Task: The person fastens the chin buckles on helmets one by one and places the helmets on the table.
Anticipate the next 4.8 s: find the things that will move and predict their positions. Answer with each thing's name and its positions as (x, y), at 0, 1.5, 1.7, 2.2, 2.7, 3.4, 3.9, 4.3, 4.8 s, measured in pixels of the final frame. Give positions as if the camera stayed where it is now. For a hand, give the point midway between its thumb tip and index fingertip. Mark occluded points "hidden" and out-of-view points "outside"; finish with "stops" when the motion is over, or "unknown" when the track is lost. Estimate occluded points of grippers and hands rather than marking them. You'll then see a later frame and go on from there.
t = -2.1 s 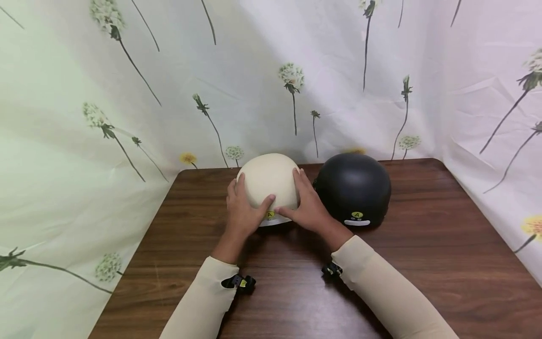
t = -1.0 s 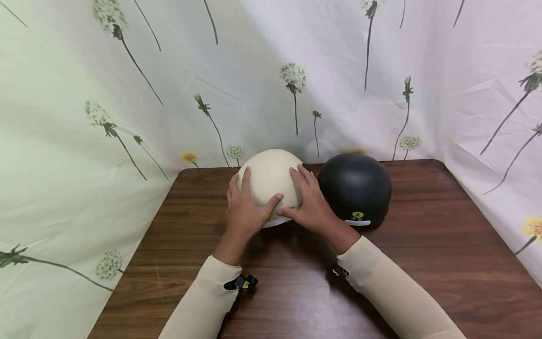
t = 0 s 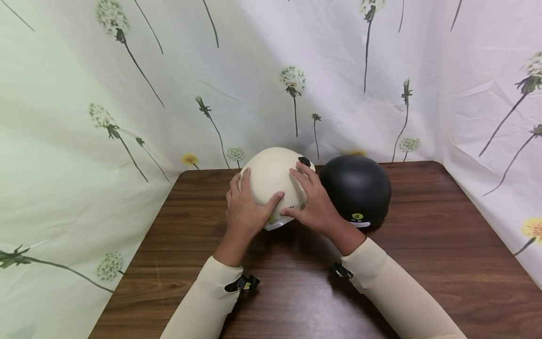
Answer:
left hand: (254, 179) (255, 180) (257, 179) (258, 181) (258, 183) (262, 183) (257, 182) (249, 183) (239, 186)

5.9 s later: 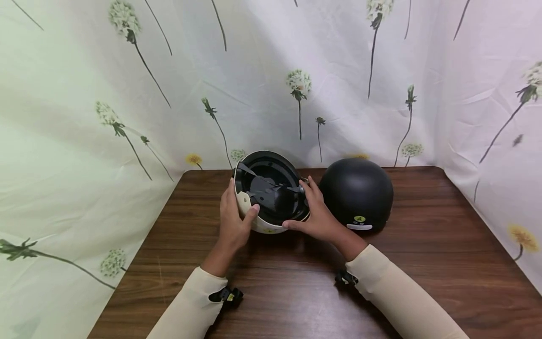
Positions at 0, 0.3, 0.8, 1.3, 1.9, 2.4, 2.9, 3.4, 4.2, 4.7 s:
left hand: (234, 191) (231, 192) (226, 196) (226, 198) (226, 191) (228, 191) (234, 191) (241, 185) (265, 174) (281, 173)
right hand: (281, 200) (282, 198) (285, 197) (287, 197) (288, 196) (290, 194) (294, 192) (295, 191) unknown

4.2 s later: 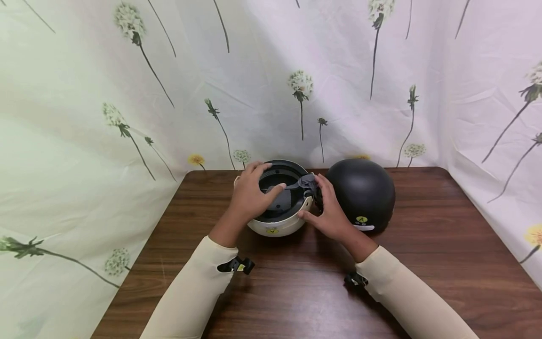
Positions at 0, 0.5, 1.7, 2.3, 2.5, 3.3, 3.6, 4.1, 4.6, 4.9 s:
left hand: (267, 174) (282, 174) (297, 181) (293, 179) (292, 176) (289, 169) (287, 170) (289, 175) (296, 177) (296, 177)

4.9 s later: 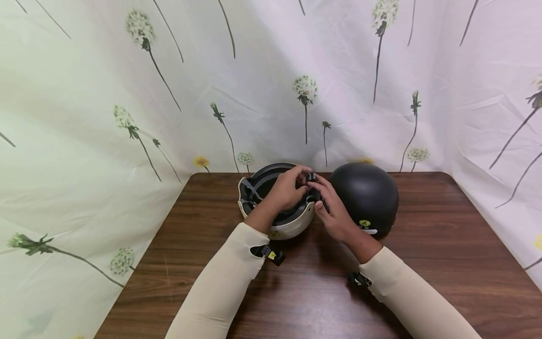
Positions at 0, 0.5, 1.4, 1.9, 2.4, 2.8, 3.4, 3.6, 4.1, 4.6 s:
left hand: (300, 179) (298, 178) (292, 184) (291, 186) (290, 186) (289, 186) (288, 185) stops
right hand: (301, 189) (306, 191) (312, 190) (310, 196) (308, 200) (310, 201) (312, 201) (312, 197) (315, 185) (317, 179)

